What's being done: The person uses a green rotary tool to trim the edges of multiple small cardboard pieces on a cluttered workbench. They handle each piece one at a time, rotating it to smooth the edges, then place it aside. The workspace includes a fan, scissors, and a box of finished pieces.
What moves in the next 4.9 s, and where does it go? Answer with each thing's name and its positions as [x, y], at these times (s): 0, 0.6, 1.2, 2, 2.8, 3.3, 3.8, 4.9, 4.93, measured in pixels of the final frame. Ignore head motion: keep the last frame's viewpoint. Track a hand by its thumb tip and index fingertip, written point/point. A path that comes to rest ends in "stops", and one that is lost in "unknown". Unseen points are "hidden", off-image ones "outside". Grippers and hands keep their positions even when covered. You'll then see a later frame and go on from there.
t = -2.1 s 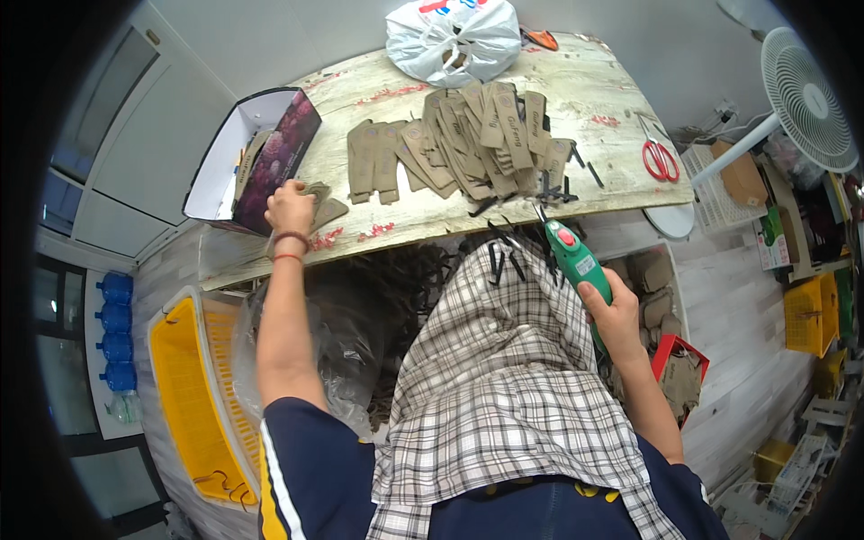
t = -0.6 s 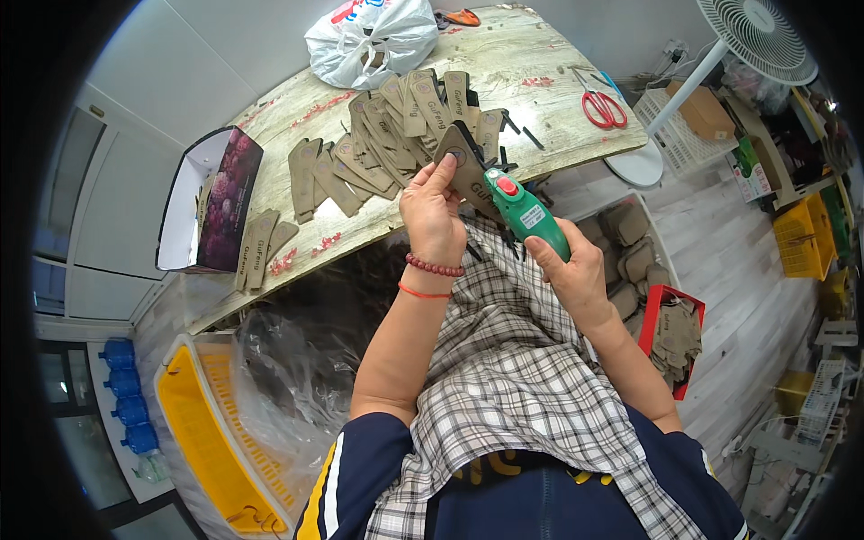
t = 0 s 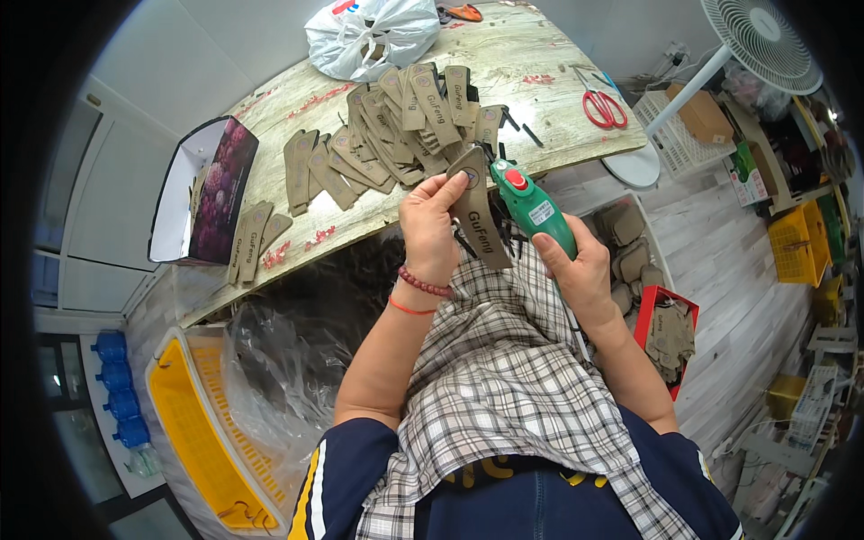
green rotary tool: [532, 209] [529, 213] [527, 225] [489, 205] [533, 209] [539, 213] [515, 221] [484, 198] [482, 198]
brown GuFeng piece: [477, 209] [438, 211] [247, 228] [246, 238] [246, 238] [246, 238] [246, 238] hidden hidden
brown GuFeng piece: hidden hidden [298, 168] [376, 167] [492, 193] [465, 213] [383, 198] [248, 244] [248, 244]
brown GuFeng piece: hidden hidden hidden [300, 166] [300, 166] [300, 166] [300, 166] [315, 143] [333, 153]
left hand: [462, 176]/[464, 176] [442, 173]/[446, 174] [255, 210]/[249, 206] [350, 145]/[349, 141] [474, 175]/[482, 172] [455, 178]/[459, 177] [367, 187]/[370, 183] [296, 134]/[293, 133] [307, 136]/[303, 135]
right hand: [536, 237]/[544, 224] [532, 243]/[543, 224] [533, 247]/[539, 239] [494, 233]/[505, 221] [536, 234]/[544, 226] [542, 240]/[551, 228] [523, 250]/[533, 233] [488, 228]/[500, 211] [486, 227]/[499, 209]

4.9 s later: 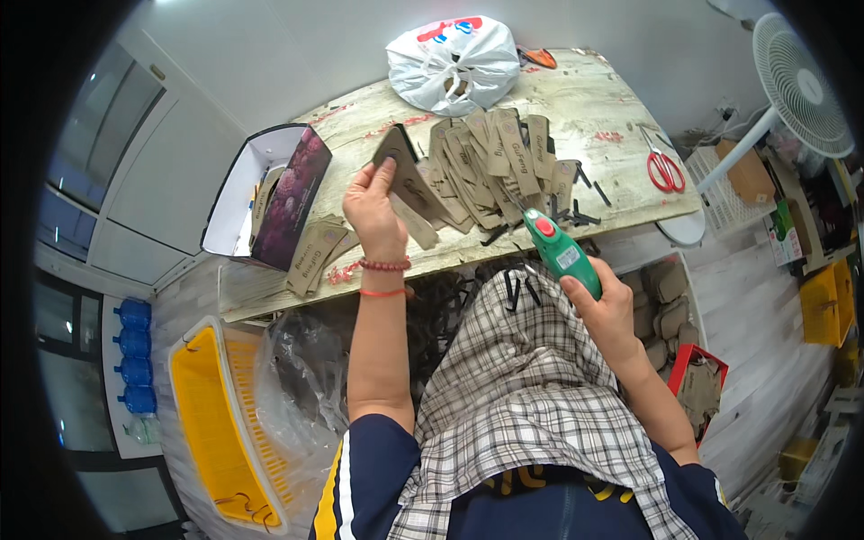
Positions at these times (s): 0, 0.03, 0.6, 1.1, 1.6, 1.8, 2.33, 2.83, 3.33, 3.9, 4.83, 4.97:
green rotary tool: [562, 252] [560, 252] [595, 266] [605, 264] [599, 272] [583, 276] [581, 282] [561, 273] [582, 254] [602, 259] [599, 268] [595, 270]
brown GuFeng piece: [409, 175] [427, 189] [556, 222] [561, 266] [523, 265] [500, 262] [304, 259] [312, 251] stops
brown GuFeng piece: hidden hidden [375, 199] [375, 199] [375, 199] [375, 199] [375, 199] [375, 177] [533, 208] [571, 235] [524, 255] [515, 251]
left hand: [388, 161]/[384, 160] [400, 167]/[396, 164] [537, 210]/[540, 211] [545, 234]/[546, 233] [525, 231]/[527, 228] [506, 236]/[508, 233] [336, 208]/[329, 197] [375, 182]/[369, 172] [500, 183]/[495, 186] [552, 215]/[548, 219] [520, 223]/[523, 221] [513, 223]/[515, 222]
right hand: [563, 281]/[573, 265] [562, 280]/[572, 264] [594, 290]/[601, 281] [605, 290]/[610, 280] [601, 300]/[610, 283] [588, 303]/[600, 279] [584, 306]/[592, 295] [566, 298]/[573, 285] [583, 281]/[591, 272] [603, 284]/[606, 277] [603, 296]/[610, 279] [597, 299]/[605, 279]

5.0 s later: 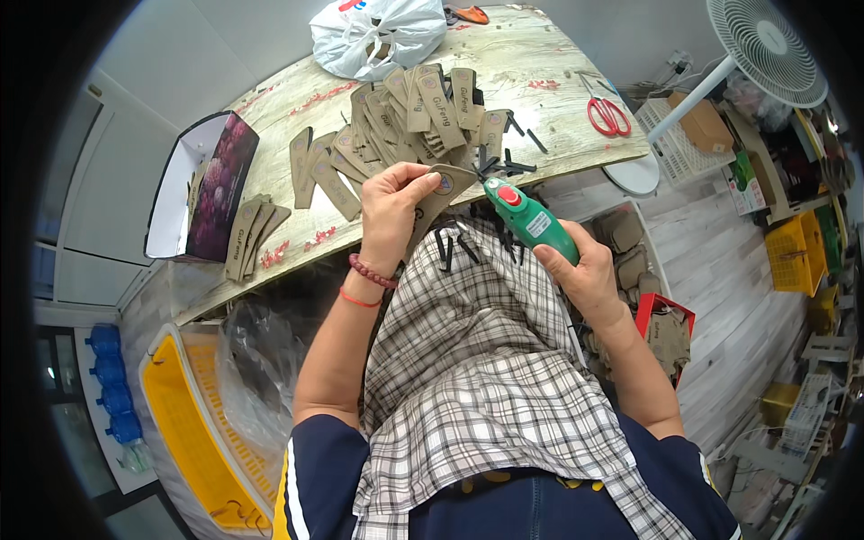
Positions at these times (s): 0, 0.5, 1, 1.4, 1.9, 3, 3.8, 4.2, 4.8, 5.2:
green rotary tool: [531, 220] [515, 229] [497, 227] [486, 212] [526, 222] [523, 221] [507, 222] [486, 210] [532, 219] [537, 211]
brown GuFeng piece: [432, 205] [251, 216] [245, 234] [245, 234] [245, 234] [245, 234] hidden hidden hidden hidden
brown GuFeng piece: [335, 186] [335, 186] [341, 192] [402, 178] [475, 186] [384, 216] [252, 232] stops
brown GuFeng piece: [301, 167] [301, 167] [301, 167] [301, 167] [301, 167] [301, 167] [326, 159] [382, 170] [479, 182] [495, 221]
left hand: [435, 177]/[438, 176] [249, 197]/[248, 195] [321, 175]/[309, 173] [369, 158]/[370, 156] [459, 170]/[457, 171] [384, 182]/[388, 183] [318, 149]/[307, 145] [342, 149]/[345, 147] [461, 163]/[466, 164] [477, 189]/[480, 188]
right hand: [534, 251]/[544, 229] [523, 254]/[531, 240] [502, 253]/[511, 239] [492, 245]/[506, 221] [531, 252]/[538, 236] [527, 252]/[538, 234] [510, 246]/[519, 235] [491, 240]/[504, 222] [534, 246]/[543, 233] [540, 242]/[548, 228]

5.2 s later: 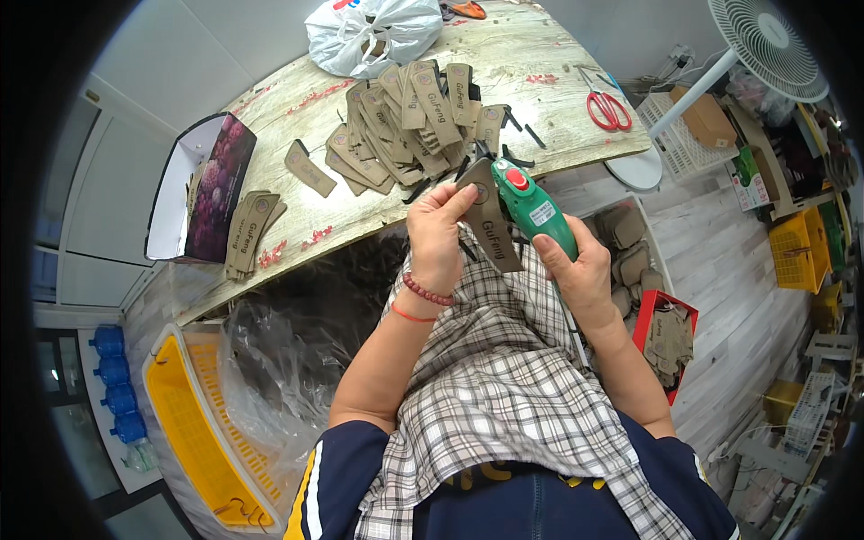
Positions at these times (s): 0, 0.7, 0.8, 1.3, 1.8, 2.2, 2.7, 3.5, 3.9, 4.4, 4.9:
green rotary tool: [533, 208] [528, 223] [525, 225] [508, 229] [504, 226] [477, 200] [513, 213] [523, 211] [524, 221] [533, 222] [522, 223]
brown GuFeng piece: [490, 219] [432, 218] [424, 216] [287, 190] [250, 229] [250, 229] [250, 229] [250, 229] [250, 229] hidden hidden
brown GuFeng piece: [309, 169] [309, 169] [309, 169] [309, 169] [309, 169] [348, 158] [454, 171] [482, 225] [443, 221] [301, 177] [251, 225]
left hand: [471, 187]/[475, 186] [437, 184]/[443, 185] [433, 183]/[437, 187] [294, 181]/[297, 180] [304, 159]/[289, 158] [324, 143]/[324, 139] [427, 152]/[428, 152] [464, 191]/[465, 187] [440, 181]/[446, 182] [303, 169]/[306, 170] [335, 151]/[321, 146]
right hand: [536, 240]/[545, 225] [533, 255]/[544, 232] [530, 257]/[542, 231] [514, 258]/[525, 235] [509, 251]/[520, 233] [481, 230]/[494, 211] [517, 243]/[527, 227] [525, 241]/[536, 226] [528, 252]/[541, 231] [536, 250]/[542, 236] [526, 249]/[535, 239]

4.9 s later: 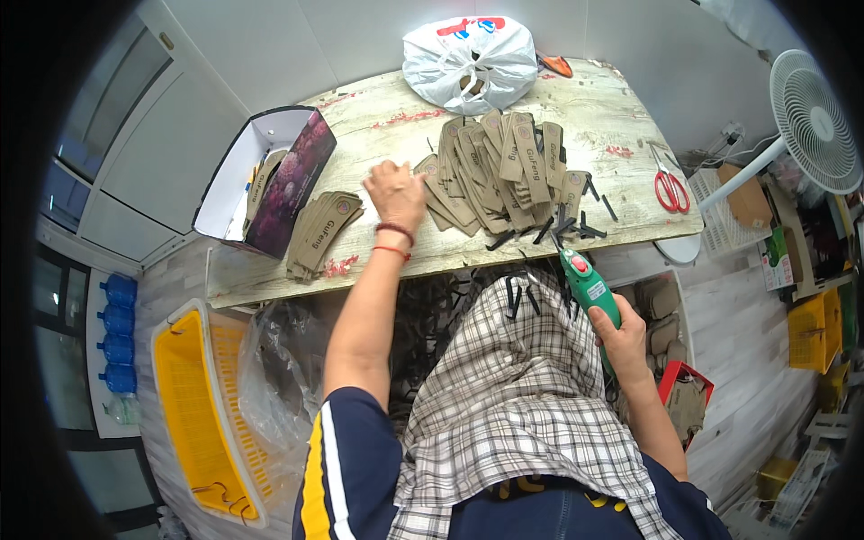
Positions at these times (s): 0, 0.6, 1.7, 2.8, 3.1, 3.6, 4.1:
green rotary tool: [590, 286] [566, 275] [604, 291] [587, 292] [587, 294] [582, 290] [584, 281]
brown GuFeng piece: [443, 193] [426, 181] [571, 291] [510, 261] [332, 217] [322, 228] [322, 228]
brown GuFeng piece: hidden [444, 215] [444, 215] [444, 215] [444, 215] [438, 213] [569, 251]
left hand: [420, 177]/[406, 168] [405, 171]/[403, 173] [558, 258]/[560, 259] [514, 236]/[512, 238] [338, 200]/[330, 198] [411, 197]/[395, 196] [513, 209]/[515, 210]
right hand: [591, 310]/[597, 302] [568, 304]/[578, 288] [604, 319]/[610, 302] [591, 321]/[600, 301] [592, 319]/[597, 309] [584, 315]/[590, 303] [584, 308]/[592, 292]

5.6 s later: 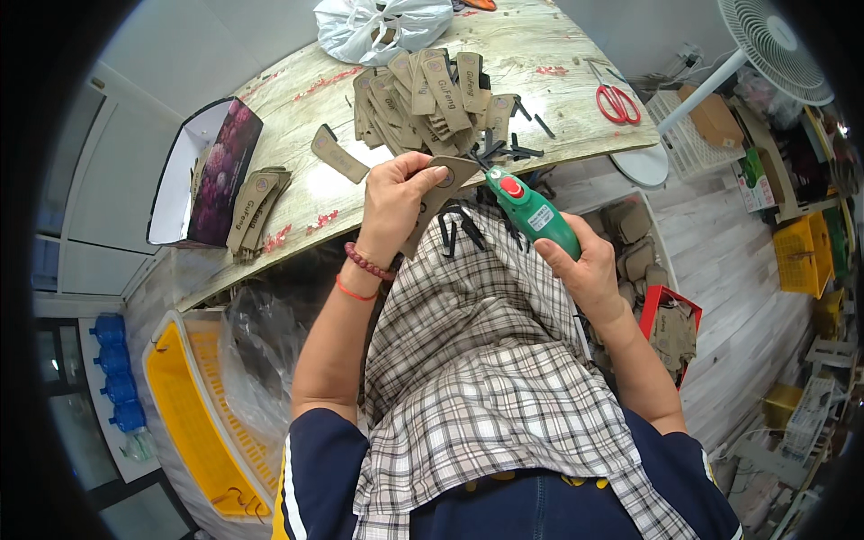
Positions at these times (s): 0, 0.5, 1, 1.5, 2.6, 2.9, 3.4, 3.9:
green rotary tool: [532, 213] [522, 220] [513, 211] [514, 207] [536, 213] [532, 214] [525, 214] [545, 211]
brown GuFeng piece: [432, 197] [257, 189] [250, 209] [250, 209] [250, 209] [250, 209] hidden hidden
brown GuFeng piece: [337, 154] [337, 154] [341, 156] [440, 157] [447, 208] [432, 198] [312, 156] [274, 194]
left hand: [442, 170]/[444, 172] [251, 178]/[250, 172] [334, 145]/[326, 147] [420, 139]/[421, 137] [450, 167]/[456, 170] [441, 166]/[446, 169] [321, 149]/[321, 152] [408, 87]/[396, 68]
right hand: [536, 244]/[547, 222] [527, 245]/[535, 232] [518, 237]/[526, 227] [516, 238]/[528, 217] [539, 245]/[550, 223] [535, 246]/[547, 222] [527, 243]/[539, 224] [548, 236]/[556, 227]

